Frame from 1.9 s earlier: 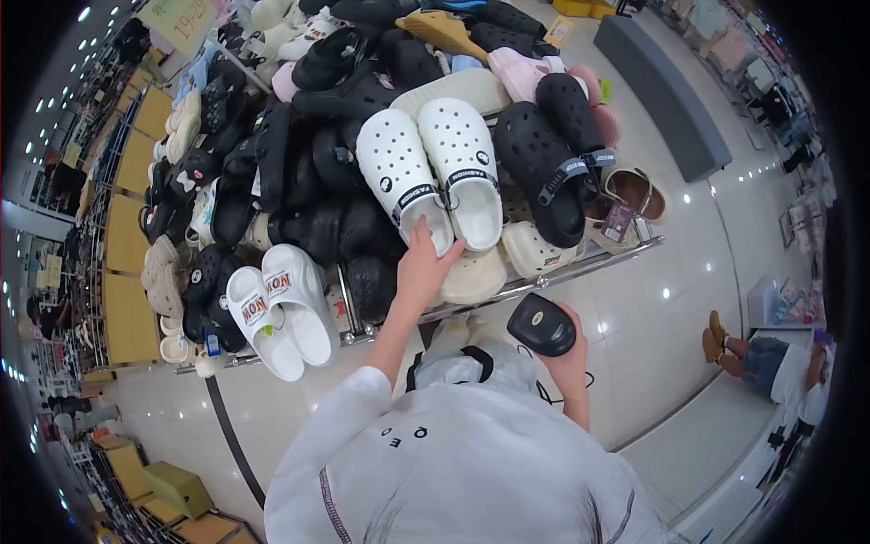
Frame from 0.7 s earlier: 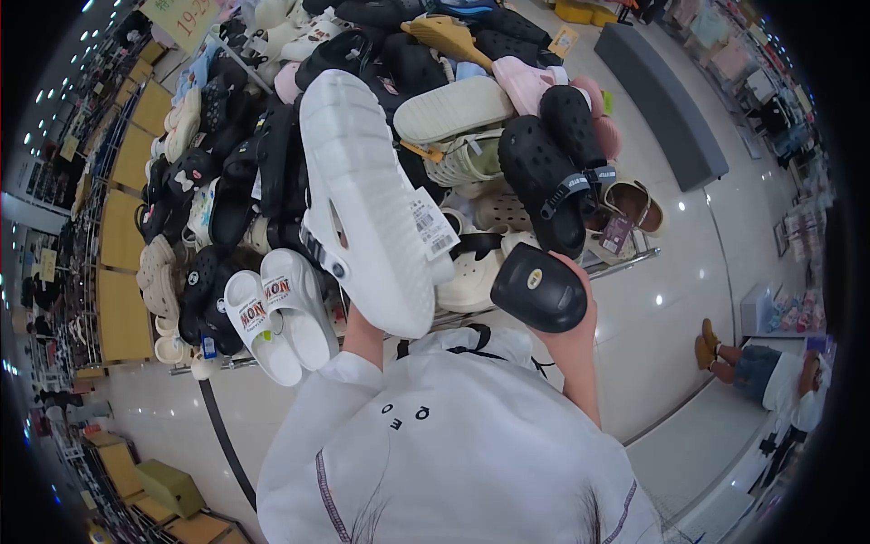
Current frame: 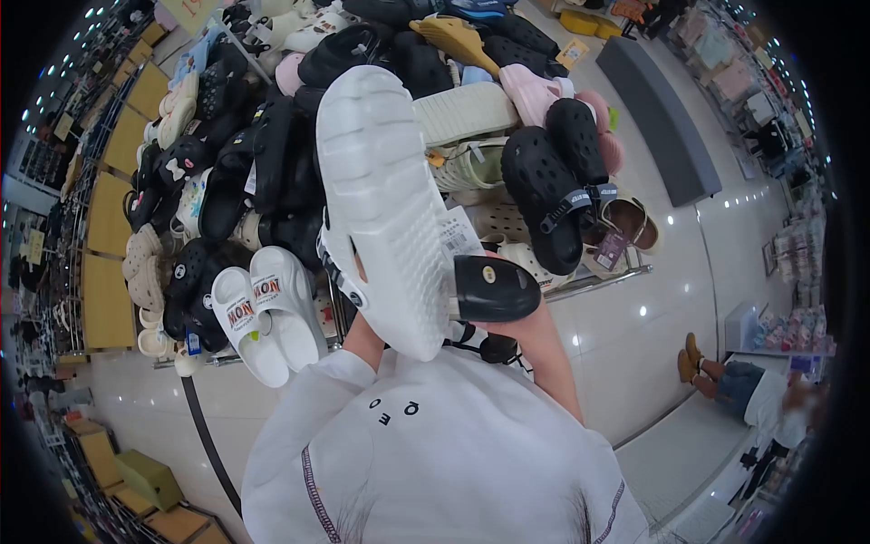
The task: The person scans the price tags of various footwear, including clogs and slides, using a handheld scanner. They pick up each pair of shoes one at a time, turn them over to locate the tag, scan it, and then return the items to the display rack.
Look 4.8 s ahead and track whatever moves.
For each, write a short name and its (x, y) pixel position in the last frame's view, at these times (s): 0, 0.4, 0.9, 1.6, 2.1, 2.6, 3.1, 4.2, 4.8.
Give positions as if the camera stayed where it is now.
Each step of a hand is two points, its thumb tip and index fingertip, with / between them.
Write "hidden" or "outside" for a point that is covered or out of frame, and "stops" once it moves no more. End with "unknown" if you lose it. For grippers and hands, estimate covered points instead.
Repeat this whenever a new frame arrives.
black handheld barcode scanner: (493, 288) (528, 267) (519, 250) (585, 326) (621, 304) (671, 283) (674, 268) (688, 291) (704, 258)
pair of white clogs with black straps: (385, 211) (402, 213) (401, 215) (437, 179) (446, 186) stops
pair of black clogs with gray lettered straps: (556, 180) (556, 180) (556, 180) (556, 180) (556, 180) (550, 172) (569, 170) (632, 154) (618, 156)
left hand: (354, 237)/(364, 221) (373, 233)/(382, 221) (377, 237)/(384, 225) (456, 216)/(435, 208) (584, 263)/(578, 242) (573, 205)/(558, 209) (571, 201)/(562, 198) (631, 201)/(624, 192) unknown
right hand: (472, 329)/(481, 259) (510, 299)/(533, 250) (503, 283)/(524, 241) (564, 337)/(582, 330) (607, 315)/(617, 306) (664, 297)/(671, 284) (669, 284)/(674, 264) (680, 305)/(691, 249) (694, 279)/(707, 235)

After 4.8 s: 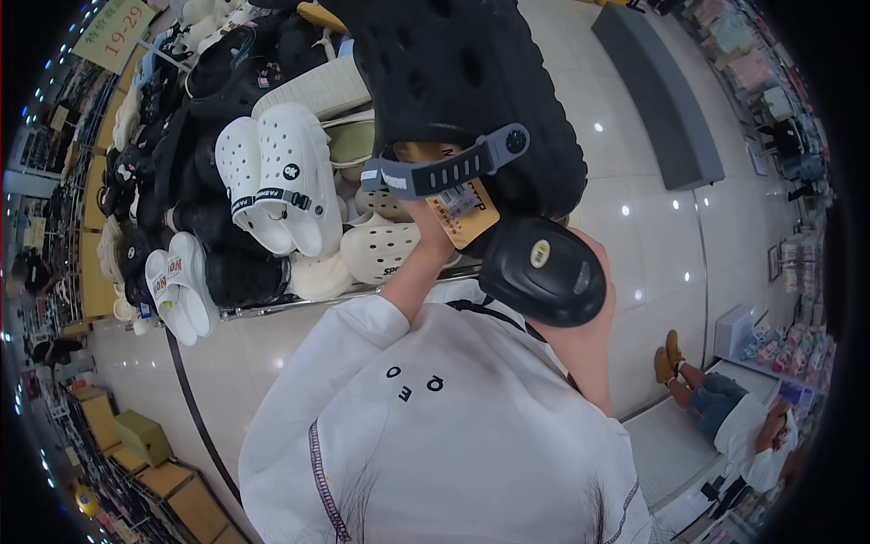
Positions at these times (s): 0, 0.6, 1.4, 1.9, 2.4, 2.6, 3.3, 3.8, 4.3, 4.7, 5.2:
black handheld barcode scanner: (544, 271) (617, 271) (616, 297) (599, 287) (575, 269) (565, 263) (613, 229) (673, 214) (666, 166) (623, 65) (576, 33)
pair of black clogs with gray lettered straps: (450, 117) (435, 122) (396, 144) (406, 148) (431, 149) (431, 149) (431, 153) (418, 154) (453, 120) stops
right hand: (514, 302)/(558, 230) (572, 277)/(625, 232) (584, 306)/(627, 281) (565, 297)/(604, 274) (544, 284)/(583, 255) (534, 279)/(575, 248) (593, 247)/(617, 213) (666, 231)/(675, 200) (662, 182)/(665, 153) (623, 81)/(619, 55) (587, 49)/(568, 24)

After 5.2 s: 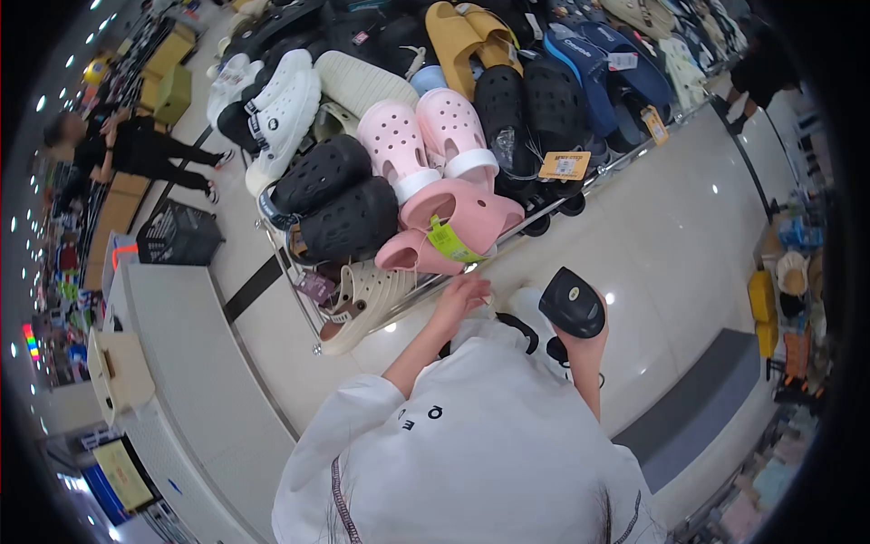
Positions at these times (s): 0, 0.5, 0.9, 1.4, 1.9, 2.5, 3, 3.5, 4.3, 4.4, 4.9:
black handheld barcode scanner: (572, 303) (633, 276) (643, 266) (656, 262) (657, 251) (630, 231) (610, 203) (572, 187) (581, 181) (581, 175) (555, 161)
pair of pink slides with green tag: (449, 228) (450, 226) (451, 227) (448, 226) (440, 219) (425, 172) (439, 127) stops
left hand: (476, 282)/(478, 278) (475, 242)/(467, 247) (476, 239)/(472, 243) (470, 243)/(456, 251) (460, 245)/(452, 248) (453, 182)/(442, 193) (461, 116)/(439, 116) (454, 139)/(441, 137) (462, 70)/(473, 67) (462, 72)/(473, 70) (407, 58)/(403, 60)
right hand: (551, 324)/(583, 288) (619, 299)/(640, 259) (635, 293)/(649, 248) (648, 284)/(660, 245) (650, 275)/(660, 236) (627, 257)/(633, 215) (601, 227)/(614, 186) (564, 213)/(576, 167) (568, 202)/(587, 163) (567, 197)/(587, 158) (546, 184)/(560, 139)

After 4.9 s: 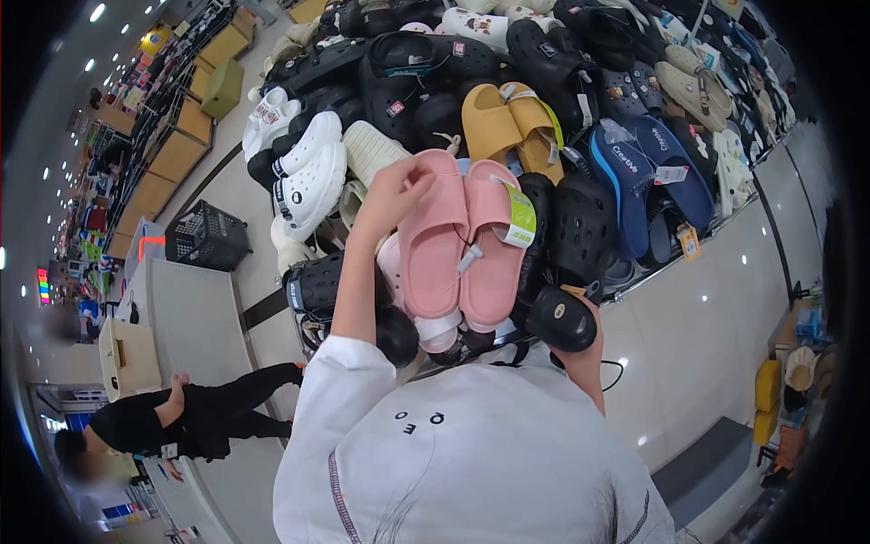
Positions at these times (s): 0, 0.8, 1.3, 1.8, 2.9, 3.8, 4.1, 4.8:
black handheld barcode scanner: (560, 320) (583, 342) (586, 344) (590, 348) (593, 348) (596, 354) (595, 352) (666, 306)
pair of pink slides with green tag: (462, 238) (463, 238) (408, 294) (405, 333) (456, 343) (448, 346) (455, 353) (463, 358)
left hand: (430, 181)/(427, 178) (474, 221)/(459, 229) (455, 332)/(420, 329) (450, 349)/(428, 350) (471, 354)/(455, 342) (471, 346)/(455, 336) (480, 379)/(470, 375) (556, 285)/(530, 270)
right hand: (544, 341)/(573, 298) (563, 361)/(590, 321) (571, 366)/(589, 321) (576, 367)/(588, 326) (581, 370)/(594, 325) (581, 379)/(597, 331) (580, 375)/(601, 329) (645, 324)/(668, 293)

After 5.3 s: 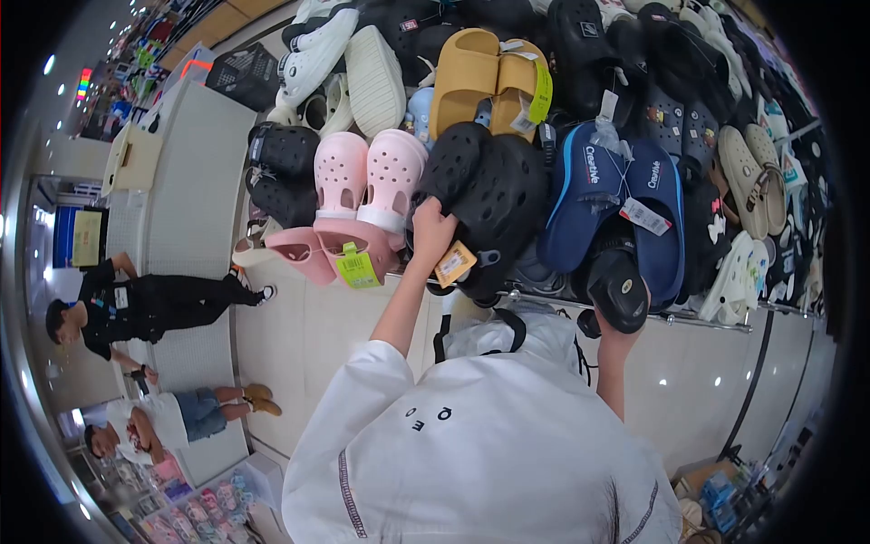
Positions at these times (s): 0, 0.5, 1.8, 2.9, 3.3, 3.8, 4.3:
black handheld barcode scanner: (618, 291) (594, 316) (560, 299) (593, 348) (652, 323) (711, 323) (710, 306)
pair of black clogs with orange tag: (483, 194) (486, 147) (497, 130) (495, 187) (495, 199) stops
left hand: (450, 216)/(443, 213) (449, 165)/(451, 153) (476, 174)/(466, 176) (474, 213)/(452, 222) (470, 197)/(467, 198) (642, 223)/(629, 224) (627, 229)/(620, 237)
right hand: (594, 307)/(633, 278) (568, 322)/(602, 281) (552, 316)/(594, 273) (571, 355)/(617, 345) (634, 336)/(672, 311) (695, 341)/(723, 309) (699, 322)/(723, 288)

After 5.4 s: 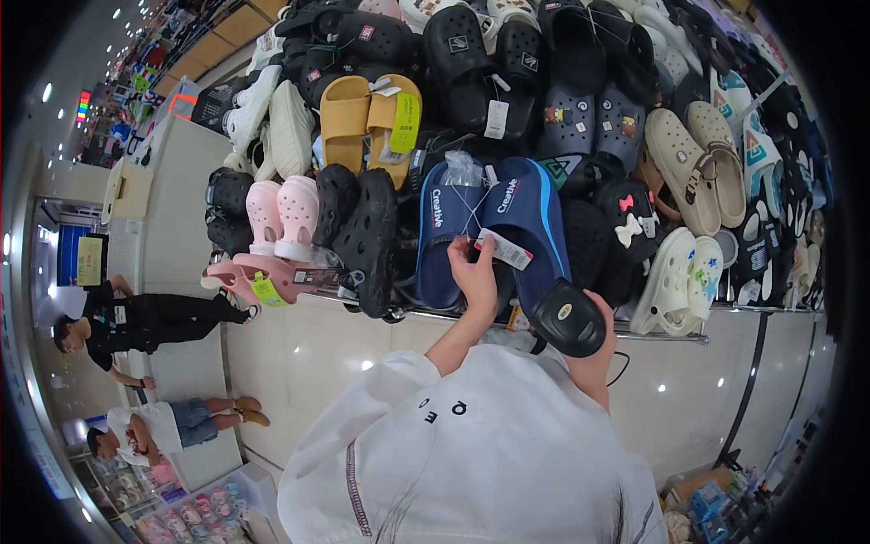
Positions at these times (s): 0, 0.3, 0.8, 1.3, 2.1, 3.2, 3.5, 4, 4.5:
black handheld barcode scanner: (567, 318) (579, 314) (597, 333) (610, 352) (610, 338) (575, 382) (572, 377) (635, 344) (724, 349)
pair of navy blue slides: (491, 228) (491, 228) (500, 229) (495, 221) (438, 222) (494, 174) stops
left hand: (487, 241)/(469, 238) (491, 249)/(473, 234) (502, 240)/(487, 245) (463, 216)/(454, 208) (432, 305)/(434, 282) (502, 185)/(495, 162) (504, 226)/(494, 210) (564, 286)/(563, 279) (678, 331)/(673, 323)
right hand: (553, 337)/(586, 293) (561, 330)/(598, 290) (580, 343)/(615, 310) (587, 360)/(632, 330) (587, 350)/(629, 319) (555, 385)/(599, 378) (552, 378)/(595, 374) (618, 356)/(654, 335) (709, 358)/(730, 345)

